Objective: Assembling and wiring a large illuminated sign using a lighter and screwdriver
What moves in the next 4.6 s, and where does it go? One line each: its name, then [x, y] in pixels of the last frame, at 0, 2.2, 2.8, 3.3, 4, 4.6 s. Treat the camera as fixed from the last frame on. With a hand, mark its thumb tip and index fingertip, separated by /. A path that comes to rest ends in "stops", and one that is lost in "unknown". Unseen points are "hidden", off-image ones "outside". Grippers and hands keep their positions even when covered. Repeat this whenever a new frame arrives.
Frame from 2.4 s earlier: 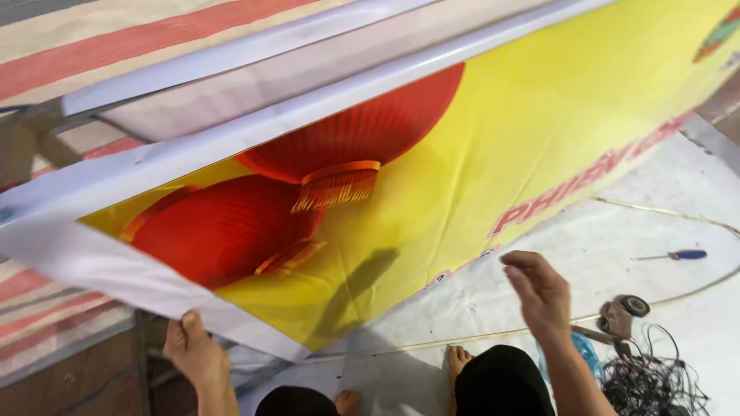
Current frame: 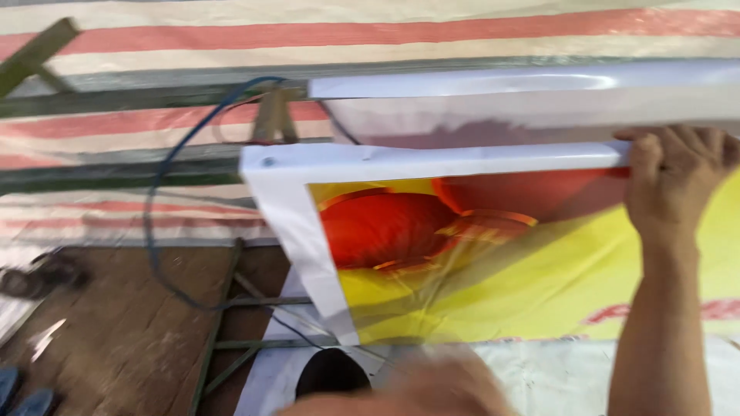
blue electrical cable: [162, 173] hidden [86, 111] [102, 60] [121, 87] [439, 122]
right hand: [651, 141]/[615, 138] [635, 138]/[610, 138] [653, 144]/[617, 145] [656, 144]/[614, 148] [652, 146]/[612, 148] [634, 145]/[615, 137]

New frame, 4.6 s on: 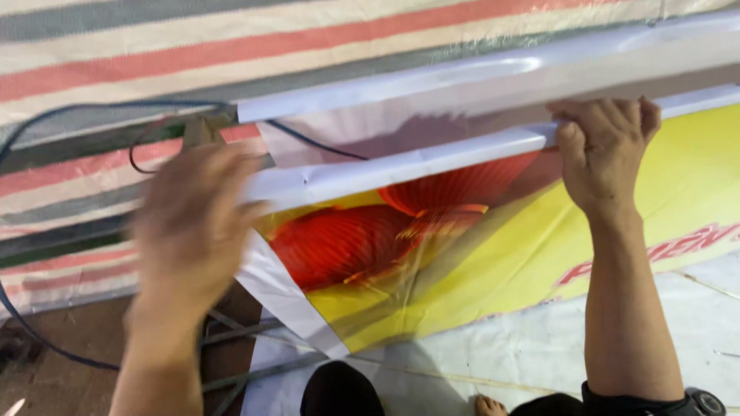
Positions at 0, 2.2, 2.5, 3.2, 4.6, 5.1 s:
right hand: [568, 123]/[550, 116] [492, 261]/[515, 239] [520, 259]/[538, 245] [550, 249]/[561, 233] [618, 252]/[629, 230] outside/[558, 415]

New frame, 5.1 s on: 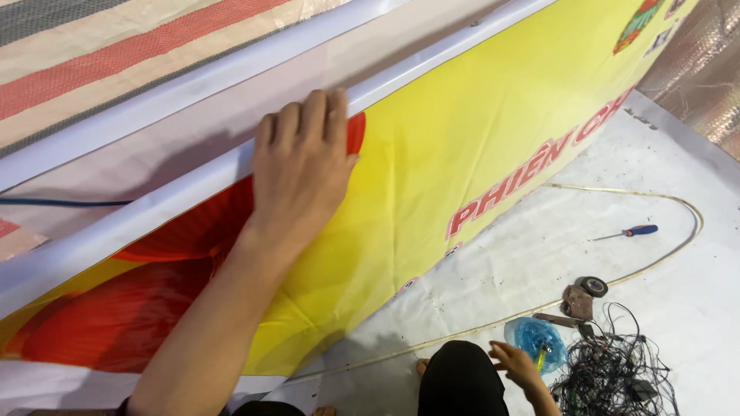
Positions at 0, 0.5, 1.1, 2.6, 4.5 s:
left hand: [350, 156]/[337, 91] [319, 150]/[300, 108] [204, 209]/[175, 163] [311, 78]/[307, 16] [219, 269]/[217, 278]
right hand: [494, 347]/[489, 345] [492, 315]/[485, 311] [496, 114]/[494, 86] [384, 250]/[381, 236] outside

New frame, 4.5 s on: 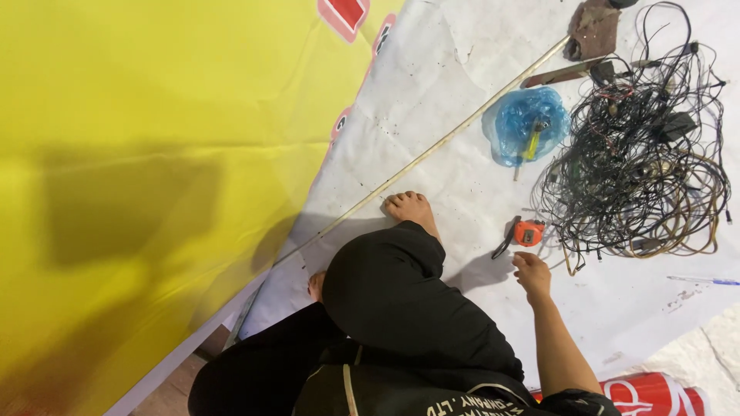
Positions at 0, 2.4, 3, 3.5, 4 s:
right hand: [514, 257]/[517, 255] outside unknown

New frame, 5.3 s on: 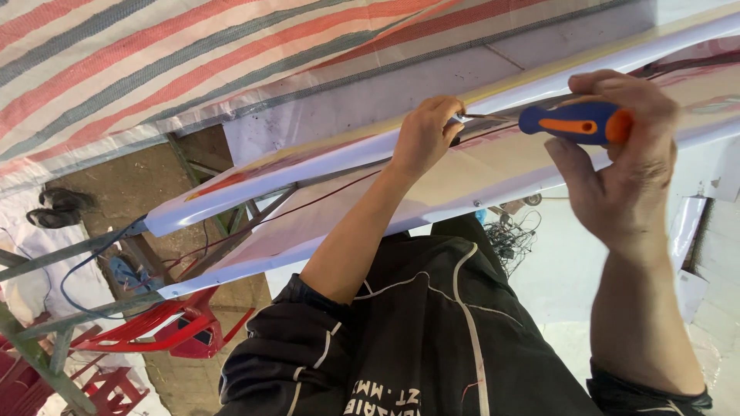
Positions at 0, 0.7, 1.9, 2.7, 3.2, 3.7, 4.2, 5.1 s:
blue and orange screwdriver: [543, 119] [531, 118] [522, 128] [522, 123] [522, 126] [515, 130] [519, 127] [519, 133]
right hand: [551, 132]/[609, 93] [540, 133]/[570, 100] [536, 150]/[549, 115] [532, 143]/[567, 107] [525, 151]/[572, 104] [531, 142]/[539, 120] [553, 148]/[546, 128] [538, 149]/[557, 123]

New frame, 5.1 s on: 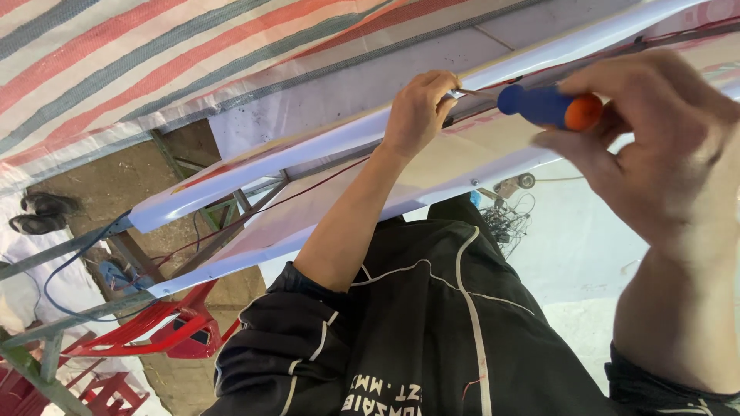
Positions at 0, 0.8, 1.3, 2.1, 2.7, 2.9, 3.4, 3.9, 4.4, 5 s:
blue and orange screwdriver: [523, 101] [523, 101] [522, 103] [532, 103] [558, 110] [619, 139] [607, 200] [547, 202] [578, 213] [563, 218]
left hand: [451, 101]/[456, 90] [450, 100]/[458, 90] [450, 99]/[458, 90] [446, 101]/[458, 88] [455, 169]/[464, 140] [459, 197]/[475, 184] [477, 189]/[474, 177] [473, 192]/[472, 177] [471, 186]/[470, 177] [469, 187]/[471, 178]
right hand: [543, 117]/[563, 86] [541, 116]/[556, 95] [540, 130]/[545, 107] [526, 128]/[563, 92] [559, 127]/[602, 95] [640, 159]/[695, 130] [622, 206]/[666, 188] [550, 208]/[577, 190] [581, 220]/[625, 208] [557, 230]/[604, 221]

